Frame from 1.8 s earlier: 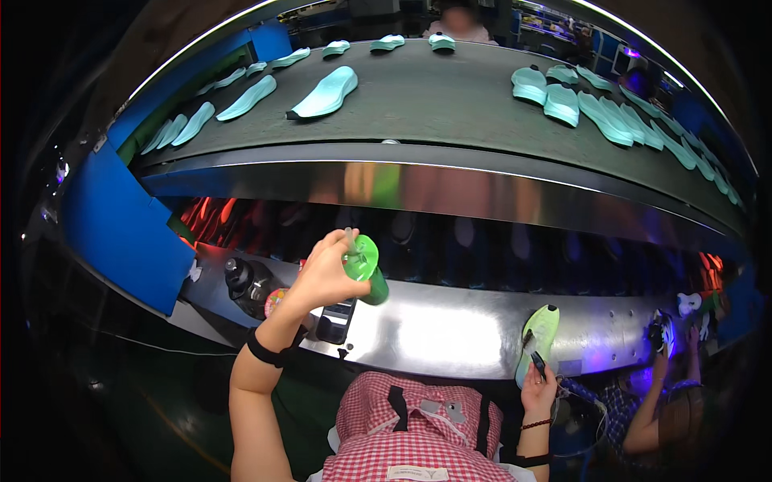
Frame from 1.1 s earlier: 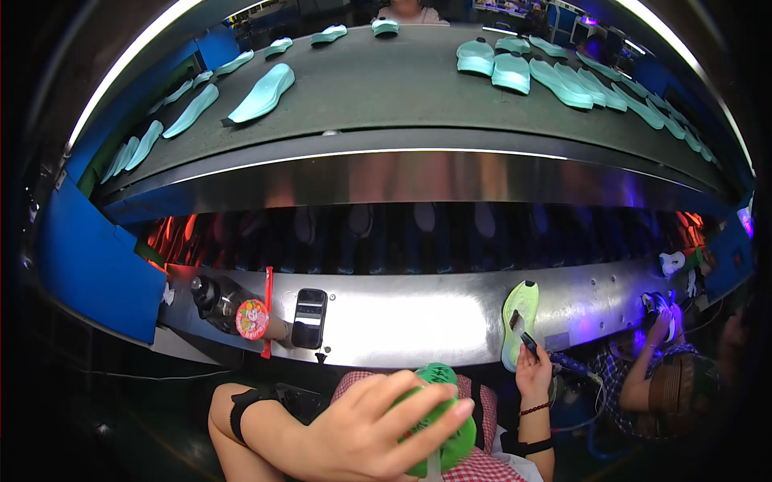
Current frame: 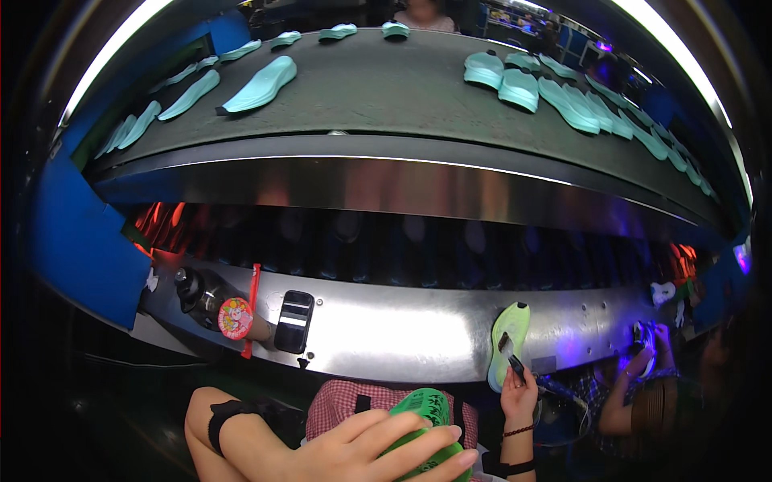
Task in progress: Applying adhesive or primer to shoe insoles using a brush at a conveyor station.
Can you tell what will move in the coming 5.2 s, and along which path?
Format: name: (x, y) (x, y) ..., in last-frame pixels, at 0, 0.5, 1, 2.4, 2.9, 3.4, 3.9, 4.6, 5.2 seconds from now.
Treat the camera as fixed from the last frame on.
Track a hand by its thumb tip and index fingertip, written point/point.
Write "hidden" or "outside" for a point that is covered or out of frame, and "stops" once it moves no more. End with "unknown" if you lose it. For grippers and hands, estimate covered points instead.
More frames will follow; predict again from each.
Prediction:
green lidded drink cup: (422, 436) (318, 309) (267, 282) (260, 281) stops
black glue brush with hose: (514, 361) (520, 359) (520, 359) (519, 354) (521, 348) (510, 356) (510, 351) (512, 338) (510, 343)
light blue shoe sole: (484, 69) (484, 69) (484, 69) (484, 69) (484, 69) (484, 69) (551, 100) (408, 182) (398, 346)
light blue shoe sole: (519, 89) (519, 89) (519, 89) (519, 89) (519, 89) (514, 85) (575, 112) (557, 100) (557, 100)
left hand: (424, 470)/(467, 450) (320, 344)/(317, 272) (272, 289)/(256, 253) (272, 252)/(245, 219) (456, 138)/(447, 87) (497, 104)/(468, 89) (549, 117)/(537, 108) (316, 217)/(330, 197) (392, 350)/(406, 349)
right hand: (528, 370)/(522, 366) (534, 367)/(529, 363) (533, 366)/(527, 362) (533, 362)/(527, 358) (533, 358)/(529, 356) (521, 364)/(518, 360) (518, 358)/(515, 352) (519, 341)/(514, 333) (508, 346)/(509, 339)

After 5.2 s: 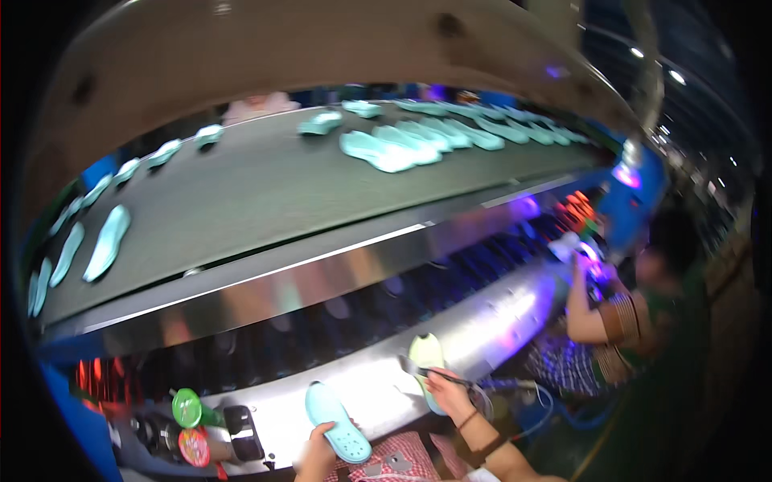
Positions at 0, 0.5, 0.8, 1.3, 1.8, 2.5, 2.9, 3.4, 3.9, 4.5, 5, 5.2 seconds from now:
black glue brush with hose: (434, 374) (444, 372) (445, 374) (447, 371) (445, 372) (434, 375) (435, 376) (437, 375) (410, 380) (372, 366) (376, 416) (365, 412)
light blue shoe sole: (335, 422) (335, 420) (336, 422) hidden hidden (342, 416) (346, 404) (357, 399) (368, 394) (352, 398) (320, 382) (303, 399)
right hand: (433, 377)/(431, 370) (446, 373)/(446, 367) (446, 373)/(445, 367) (451, 371)/(437, 371) (448, 369)/(433, 369) (433, 377)/(429, 371) (431, 376)/(428, 370) (431, 373)/(427, 369) (413, 382)/(407, 374) (371, 365)/(366, 359) (361, 419)/(355, 407) (358, 420)/(353, 411)

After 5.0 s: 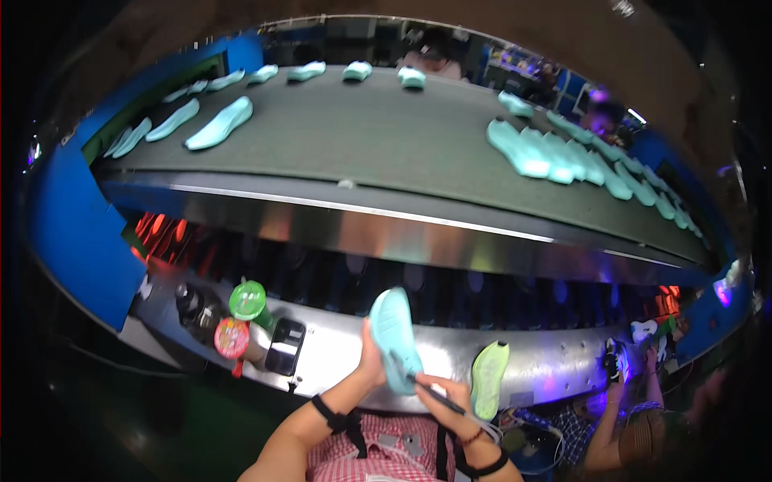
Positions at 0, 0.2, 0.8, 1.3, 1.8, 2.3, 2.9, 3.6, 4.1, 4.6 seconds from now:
black glue brush with hose: (432, 392) (423, 384) (408, 386) (466, 420) (481, 421) (497, 421) (501, 424) (468, 407) (465, 404) (467, 410)
light blue shoe sole: (396, 340) (373, 347) (372, 346) (457, 377) (538, 359) (491, 375) (499, 386) (451, 365) stops
left hand: (363, 322)/(398, 322) (336, 329)/(374, 324) (336, 330)/(372, 324) (411, 350)/(448, 355) outside/(628, 472) outside/(436, 407) (533, 313)/(565, 269) (330, 392)/(331, 379) (349, 439)/(351, 431) (331, 420)/(327, 398)
right hand: (417, 388)/(418, 376) (413, 388)/(412, 379) (403, 387)/(402, 379) (476, 420)/(470, 408) (514, 432)/(510, 420) (507, 426)/(504, 416) (508, 427)/(504, 418) (479, 412)/(478, 404) (476, 411)/(474, 403) (478, 416)/(478, 408)

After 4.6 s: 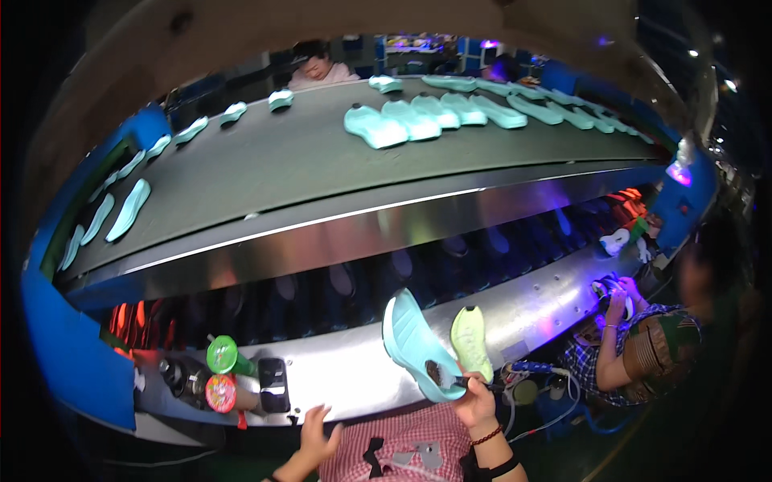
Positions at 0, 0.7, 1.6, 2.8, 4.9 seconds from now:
black glue brush with hose: (456, 381) (415, 389) (400, 368) (417, 399) (428, 409)
light blue shoe sole: (421, 346) (363, 360) (366, 356) (309, 345) (372, 396)
left hand: (342, 432)/(330, 413) (320, 349)/(373, 339) (323, 336)/(371, 324) (253, 352)/(311, 314) (325, 391)/(356, 386)
right hand: (469, 383)/(466, 375) (410, 397)/(407, 385) (389, 377)/(381, 364) (412, 404)/(404, 390) (433, 429)/(422, 417)

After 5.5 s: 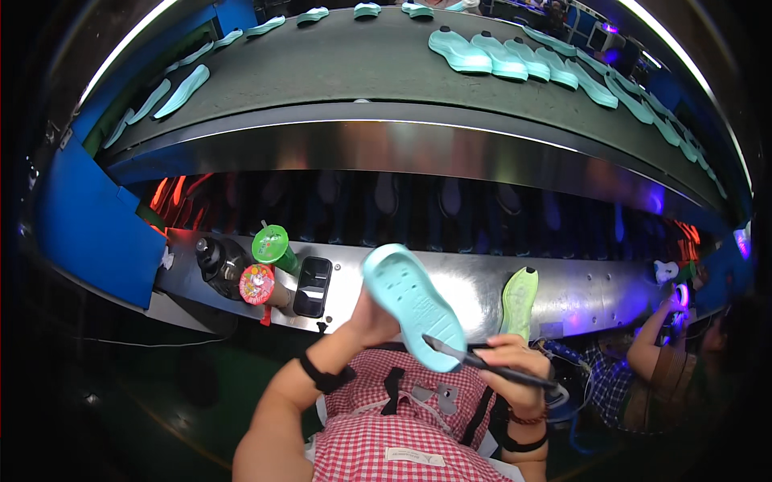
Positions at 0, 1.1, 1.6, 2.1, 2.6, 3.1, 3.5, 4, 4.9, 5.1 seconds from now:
black glue brush with hose: (485, 364) (445, 371) (459, 353) (447, 345) (464, 331) (475, 368) (483, 357) (471, 330) (456, 278) (450, 302)
light blue shoe sole: (414, 307) (388, 294) (389, 276) (410, 257) (425, 241) (453, 305) (445, 317) (451, 309) (421, 283) (430, 280)
left hand: (372, 269)/(422, 277) (342, 273)/(401, 262) (340, 264)/(403, 250) (365, 276)/(413, 259) (371, 253)/(418, 244) (428, 290)/(446, 296) (432, 301)/(445, 308) (427, 297)/(448, 300) (413, 285)/(430, 276) (422, 278)/(435, 265)
right hand: (480, 374)/(483, 358) (438, 376)/(436, 362) (451, 360)/(450, 346) (444, 348)/(441, 334) (450, 341)/(447, 324) (475, 373)/(453, 364) (490, 359)/(471, 352) (468, 339)/(463, 327) (453, 283)/(456, 269) (441, 301)/(444, 280)

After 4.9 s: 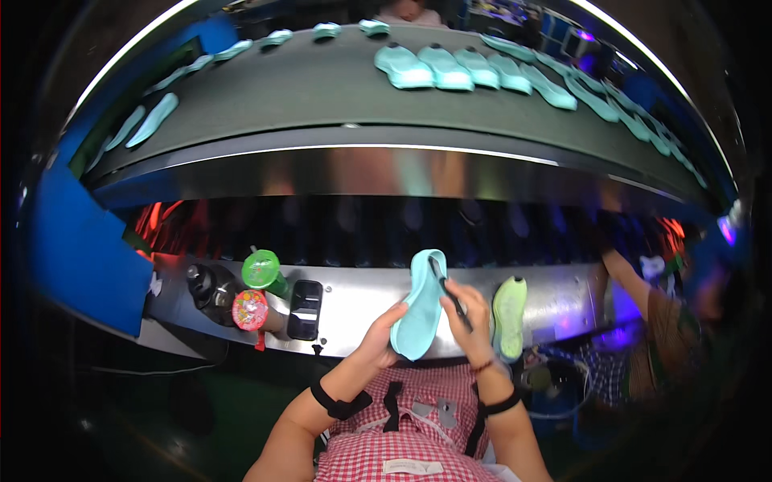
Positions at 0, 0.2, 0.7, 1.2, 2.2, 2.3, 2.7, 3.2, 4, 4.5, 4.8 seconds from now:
black glue brush with hose: (454, 299) (449, 322) (519, 328) (494, 319) (512, 327) (517, 323) (513, 331) (463, 318) (460, 334) (464, 370) (469, 378)
light blue shoe sole: (420, 305) (429, 302) (276, 154) (209, 95) stops
light blue shoe sole: (402, 67) (402, 67) (402, 67) (402, 67) (397, 121) (382, 145) (401, 315) (425, 324) (410, 320) (422, 327) (413, 306)
left hand: (413, 307)/(428, 297) (422, 299)/(432, 287) (226, 171)/(277, 150) (383, 110)/(364, 81) (340, 132)/(327, 102) (312, 177)/(307, 146) (369, 311)/(406, 312) (389, 298)/(439, 305) (370, 298)/(418, 298) (377, 301)/(434, 305) (359, 292)/(423, 287)
right hand: (451, 303)/(454, 290) (441, 321)/(443, 301) (548, 321)/(532, 309) (519, 319)/(499, 312) (510, 329)/(507, 319) (515, 326)/(512, 316) (515, 336)/(514, 325) (462, 319)/(461, 312) (453, 344)/(448, 329) (455, 378)/(448, 362) (463, 389)/(457, 374)

